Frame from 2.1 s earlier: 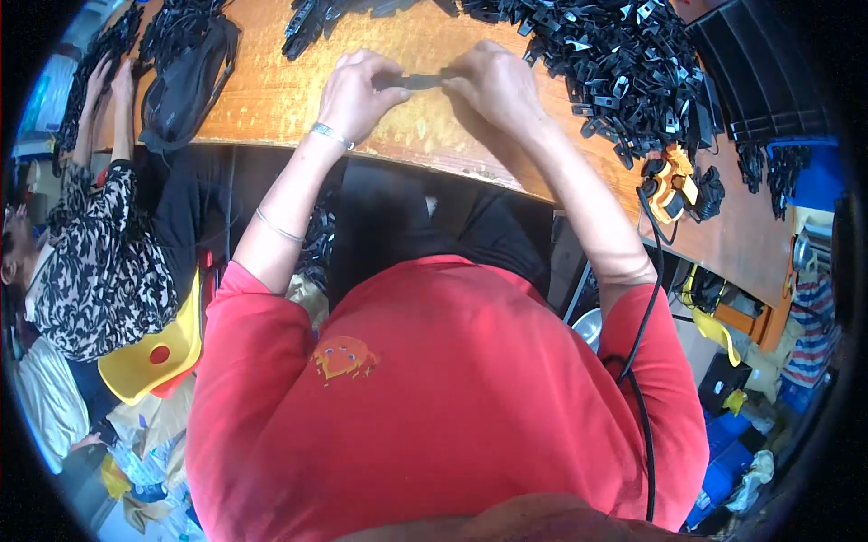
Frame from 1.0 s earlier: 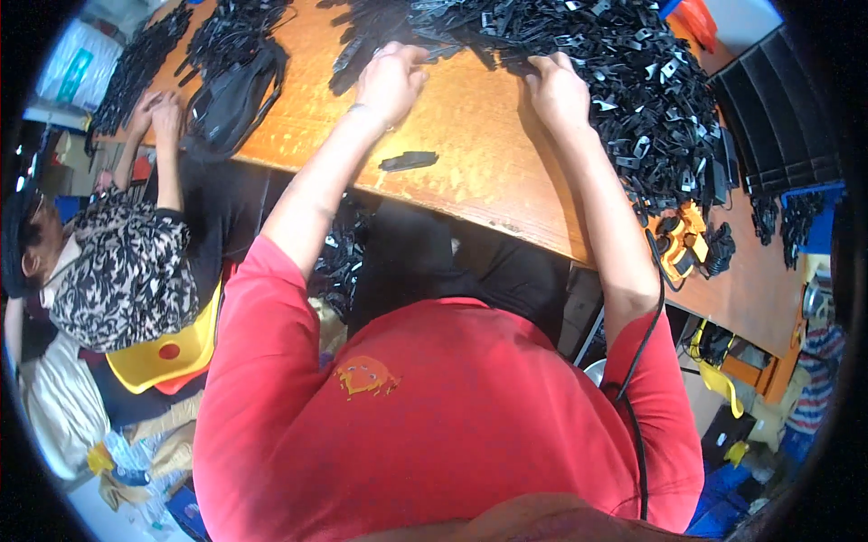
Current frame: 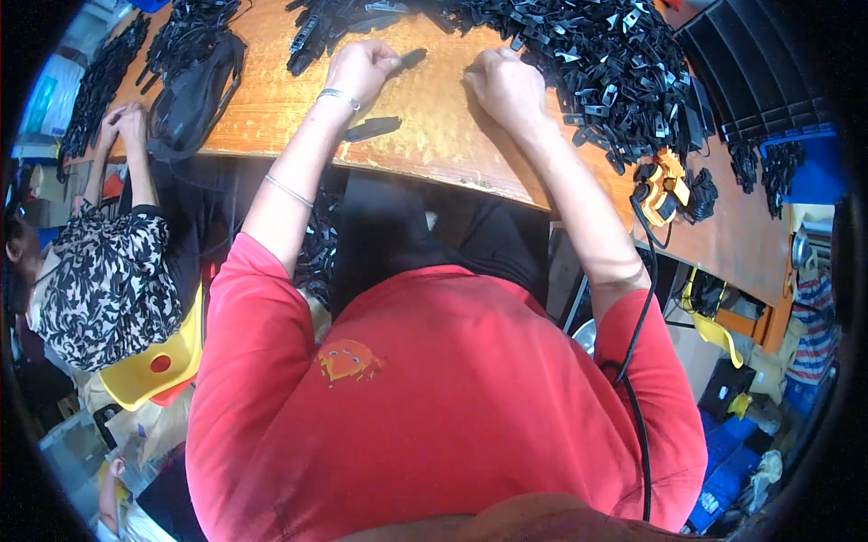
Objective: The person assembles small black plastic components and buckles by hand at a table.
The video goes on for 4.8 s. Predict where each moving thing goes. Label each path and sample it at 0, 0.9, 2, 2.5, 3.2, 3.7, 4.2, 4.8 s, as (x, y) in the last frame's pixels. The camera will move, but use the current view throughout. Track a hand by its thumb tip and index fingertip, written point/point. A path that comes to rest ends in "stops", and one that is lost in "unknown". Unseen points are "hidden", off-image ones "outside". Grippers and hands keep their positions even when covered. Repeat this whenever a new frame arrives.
black plastic buckle: (408, 60) (402, 78) (399, 105) stops
black plastic buckle: hidden hidden hidden hidden (405, 62) (417, 71) (418, 90) (425, 95)
small black plastic clip: hidden hidden hidden (476, 78) (461, 84) (438, 68) hidden hidden
left hand: (395, 64)/(389, 62) (390, 82)/(390, 67) (385, 97)/(388, 80) (387, 24)/(388, 17) (403, 70)/(397, 55) (401, 79)/(397, 67) (399, 91)/(400, 77) (392, 32)/(388, 19)
right hand: (467, 77)/(483, 69) (468, 79)/(477, 63) (420, 107)/(426, 95) (484, 81)/(480, 72) (462, 90)/(471, 78) (442, 79)/(444, 66) (435, 92)/(443, 81) (478, 80)/(475, 67)

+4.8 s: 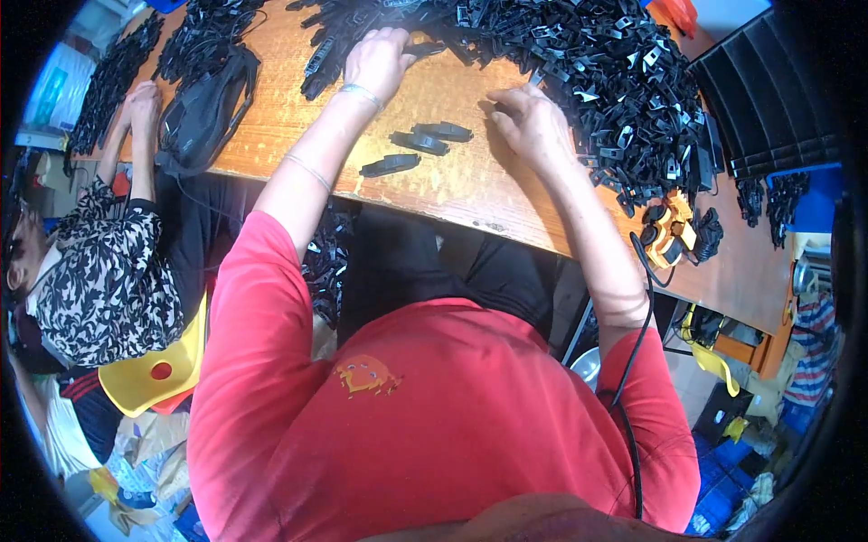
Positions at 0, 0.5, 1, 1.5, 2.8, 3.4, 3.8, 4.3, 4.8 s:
black plastic buckle: (423, 49) (429, 83) (435, 95) (432, 95) (435, 114) (435, 114) (435, 114) (435, 114) hidden
small black plastic clip: (488, 104) (482, 120) (461, 91) hidden hidden hidden hidden hidden hidden
small black plastic clip: hidden hidden hidden hidden (508, 112) (455, 79) (464, 84) hidden hidden
left hand: (411, 59)/(407, 45) (419, 87)/(419, 72) (422, 100)/(417, 88) (420, 103)/(416, 91) (434, 91)/(427, 77) (429, 92)/(422, 80) (432, 95)/(425, 83) (429, 97)/(427, 83) (389, 176)/(371, 125)
right hand: (495, 116)/(494, 103) (485, 131)/(490, 118) (462, 105)/(468, 90) (445, 103)/(448, 91) (510, 113)/(515, 100) (457, 91)/(465, 74) (467, 94)/(471, 79) (453, 99)/(458, 88) (395, 138)/(400, 125)

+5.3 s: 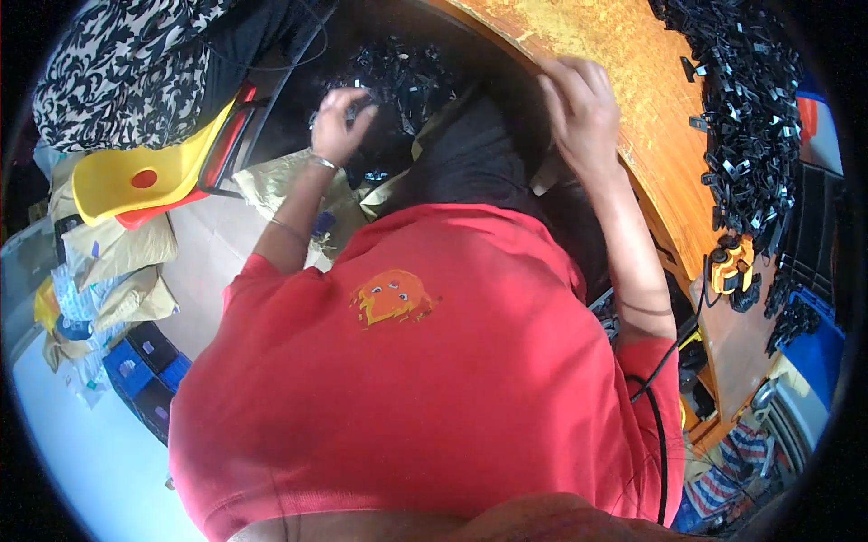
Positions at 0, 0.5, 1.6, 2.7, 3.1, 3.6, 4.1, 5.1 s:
black plastic buckle: hidden hidden hidden outside (589, 3) outside (603, 34) (531, 32)
small black plastic clip: hidden hidden hidden (678, 57) (682, 64) (683, 61) (646, 72) hidden
left hand: (374, 108)/(368, 92) (407, 55)/(414, 45) outside outside (599, 17)/outside (574, 10)/outside (583, 39)/(585, 29) (510, 25)/(513, 16)
right hand: (542, 83)/(544, 66) (634, 307)/(635, 306) (695, 135)/(716, 129) (680, 81)/(687, 64) (678, 89)/(676, 72) (672, 81)/(680, 68) (642, 79)/(651, 71) (594, 58)/(600, 49)

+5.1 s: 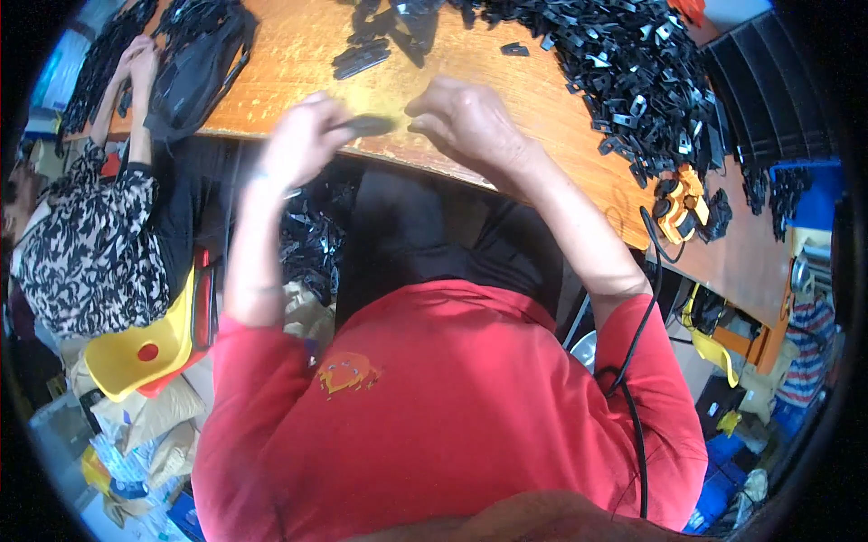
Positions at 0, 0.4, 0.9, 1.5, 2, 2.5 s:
black plastic buckle: (362, 64) (363, 64) (423, 101) (450, 115) (446, 108) hidden
black plastic buckle: (359, 51) (359, 51) (388, 79) (387, 71) stops
small black plastic clip: (514, 50) (503, 47) (476, 92) (468, 115) hidden hidden
left hand: (344, 133)/(343, 122) (351, 75)/(351, 57) (380, 93)/(398, 73) (438, 121)/(435, 105) (434, 118)/(424, 108) (291, 180)/(287, 161)
right hand: (421, 117)/(424, 103) (506, 53)/(507, 43) (476, 96)/(483, 85) (473, 126)/(475, 110) (463, 117)/(466, 108) (607, 137)/(615, 114)

